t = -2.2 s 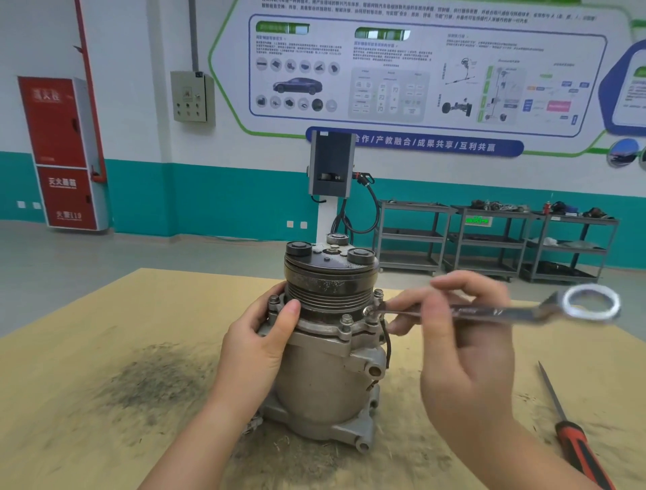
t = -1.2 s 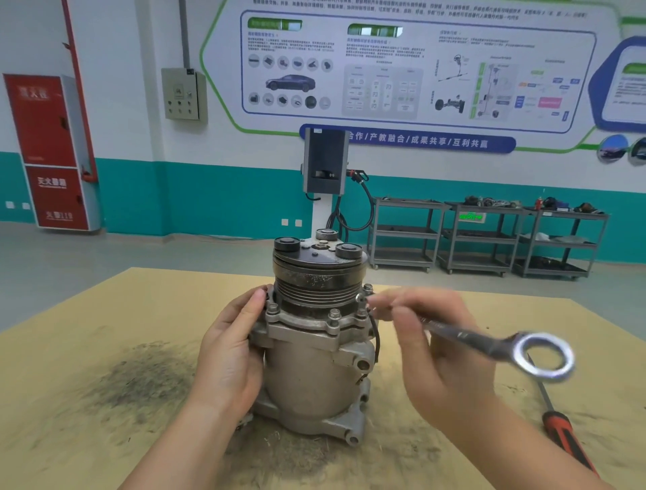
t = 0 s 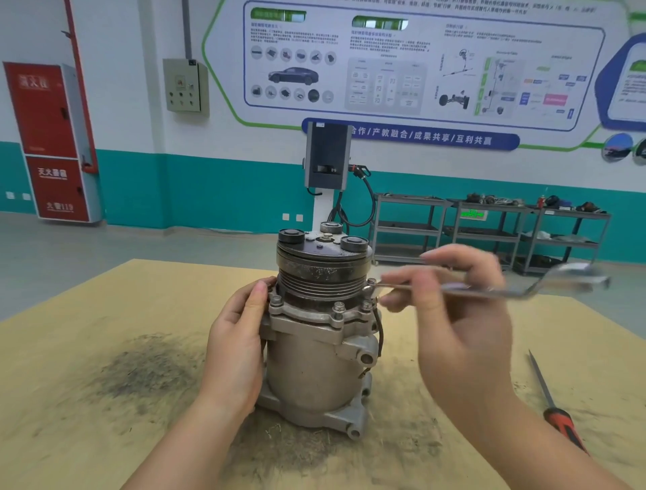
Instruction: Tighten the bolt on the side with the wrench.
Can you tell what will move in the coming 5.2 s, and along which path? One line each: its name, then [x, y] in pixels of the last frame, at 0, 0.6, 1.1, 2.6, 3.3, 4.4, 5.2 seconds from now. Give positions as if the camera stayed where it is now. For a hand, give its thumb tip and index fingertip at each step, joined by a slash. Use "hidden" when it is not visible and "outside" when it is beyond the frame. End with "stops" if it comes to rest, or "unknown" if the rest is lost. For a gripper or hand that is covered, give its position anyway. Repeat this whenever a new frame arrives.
silver offset ring wrench: [479, 291] [460, 282] [487, 274] [476, 279] [443, 366] [469, 302] [455, 290]
left hand: [262, 282]/[279, 276] [261, 285]/[280, 277] [260, 287]/[283, 277] [313, 334]/[287, 273] stops
right hand: [415, 263]/[418, 260] [453, 257]/[456, 258] [434, 259]/[445, 255] [461, 264]/[465, 259] [401, 321]/[397, 321] [432, 293]/[422, 306] [438, 255]/[430, 284]

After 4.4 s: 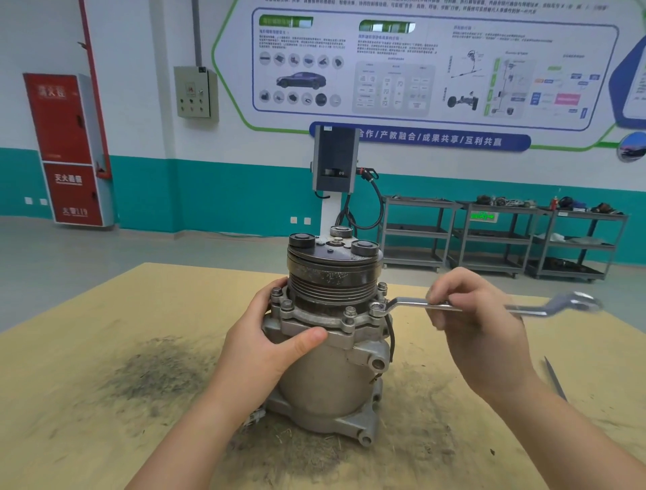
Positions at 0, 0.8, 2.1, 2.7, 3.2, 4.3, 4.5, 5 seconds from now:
silver offset ring wrench: [482, 308] [467, 295] [480, 340] [447, 305] [344, 381] [357, 390] [456, 384] [473, 313]
left hand: [324, 334]/[297, 279] [325, 336]/[299, 277] [365, 341]/[278, 288] [343, 335]/[272, 267] [341, 339]/[272, 281] [353, 346]/[277, 287] [368, 347]/[278, 290] [369, 345]/[272, 294]
right hand: [444, 298]/[434, 311] [450, 259]/[442, 289] [430, 301]/[405, 304] [443, 288]/[420, 296] [321, 344]/[327, 333] [332, 346]/[340, 335] [389, 332]/[374, 335] [462, 297]/[441, 304]

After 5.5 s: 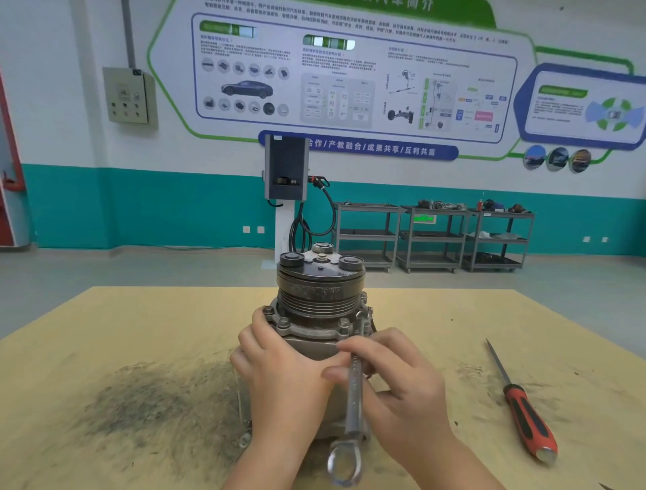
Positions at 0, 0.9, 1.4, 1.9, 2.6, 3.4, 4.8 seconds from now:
silver offset ring wrench: [355, 394] [434, 303] [456, 324] [456, 289] [451, 318] [417, 295] [410, 290]
left hand: [349, 346]/[258, 309] [357, 344]/[256, 306] [356, 343]/[258, 307] [358, 345]/[262, 309] [355, 343]/[259, 306] [354, 344]/[257, 306] [308, 329]/[292, 284]
right hand: [333, 359]/[336, 342] [432, 285]/[418, 298] [454, 304]/[439, 305] [451, 278]/[450, 269] [453, 300]/[435, 303] [421, 285]/[422, 286] [409, 281]/[413, 278]

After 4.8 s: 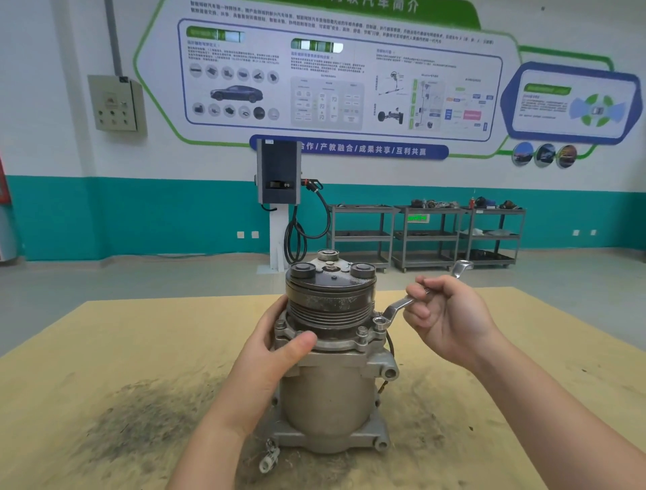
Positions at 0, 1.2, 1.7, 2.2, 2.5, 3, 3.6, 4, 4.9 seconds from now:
silver offset ring wrench: [420, 295] [455, 306] [467, 311] [394, 328] [459, 290] [441, 295] [312, 374] [470, 293] [409, 376]
grey metal compressor with pulley: [327, 356] [325, 373] [327, 372] [327, 369] [326, 366] [325, 365] stops
left hand: [321, 341]/[299, 293] [345, 372]/[251, 298] [355, 363]/[256, 303] [275, 306]/[272, 308] [280, 303]/[280, 308] [280, 299]/[289, 294] [290, 296]/[291, 295] stops
right hand: [418, 285]/[422, 283] [457, 290]/[445, 290] [472, 290]/[453, 298] [366, 314]/[362, 318] [466, 275]/[457, 268] [452, 278]/[439, 285] [308, 346]/[320, 337] [479, 276]/[468, 279] [387, 349]/[377, 340]

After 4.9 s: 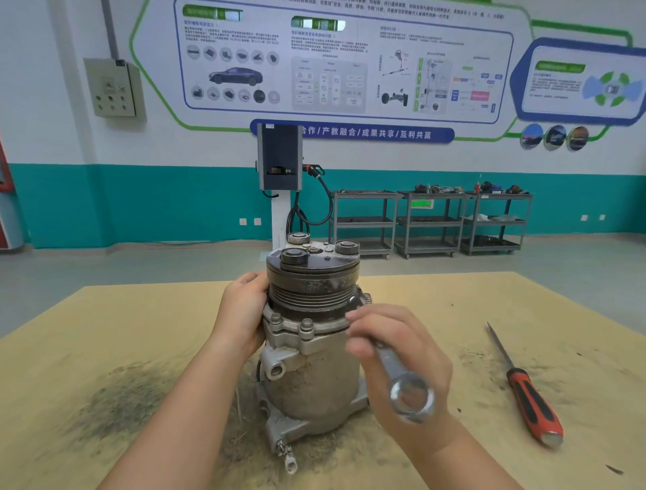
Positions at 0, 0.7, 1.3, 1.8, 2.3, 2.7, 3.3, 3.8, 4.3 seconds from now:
silver offset ring wrench: [386, 357] [461, 308] [455, 285] [422, 343] [450, 284] [463, 307] [454, 289] [443, 283] [449, 291]
right hand: [363, 329]/[355, 321] [444, 281]/[419, 293] [457, 268]/[444, 269] [383, 311]/[369, 308] [452, 266]/[433, 268] [448, 280]/[428, 285] [453, 273]/[442, 271] [446, 268]/[427, 273] [453, 273]/[434, 281]

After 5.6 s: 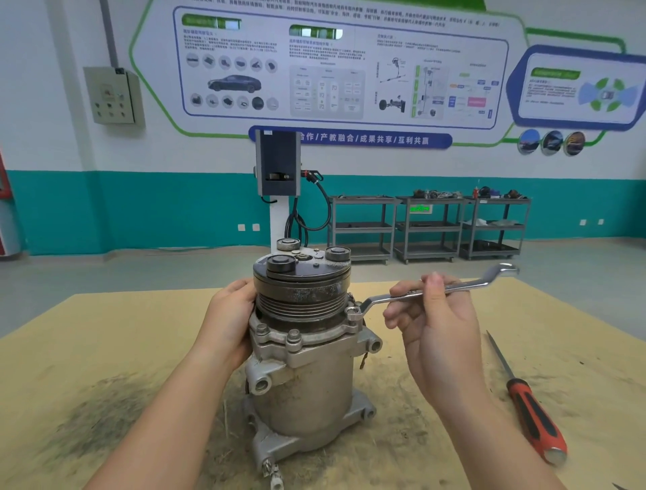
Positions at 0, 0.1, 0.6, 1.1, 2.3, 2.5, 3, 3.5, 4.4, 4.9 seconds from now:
silver offset ring wrench: [434, 291] [450, 301] [462, 315] [408, 304] [324, 380] [471, 303] [421, 293] [442, 342] [356, 381] [438, 293]
right hand: [434, 273]/[420, 281] [440, 276]/[430, 285] [418, 282]/[402, 288] [404, 286]/[404, 288] [307, 347]/[314, 335] [428, 278]/[422, 254] [418, 275]/[411, 272] [386, 302]/[371, 302] [329, 342]/[327, 339] [429, 275]/[417, 275]

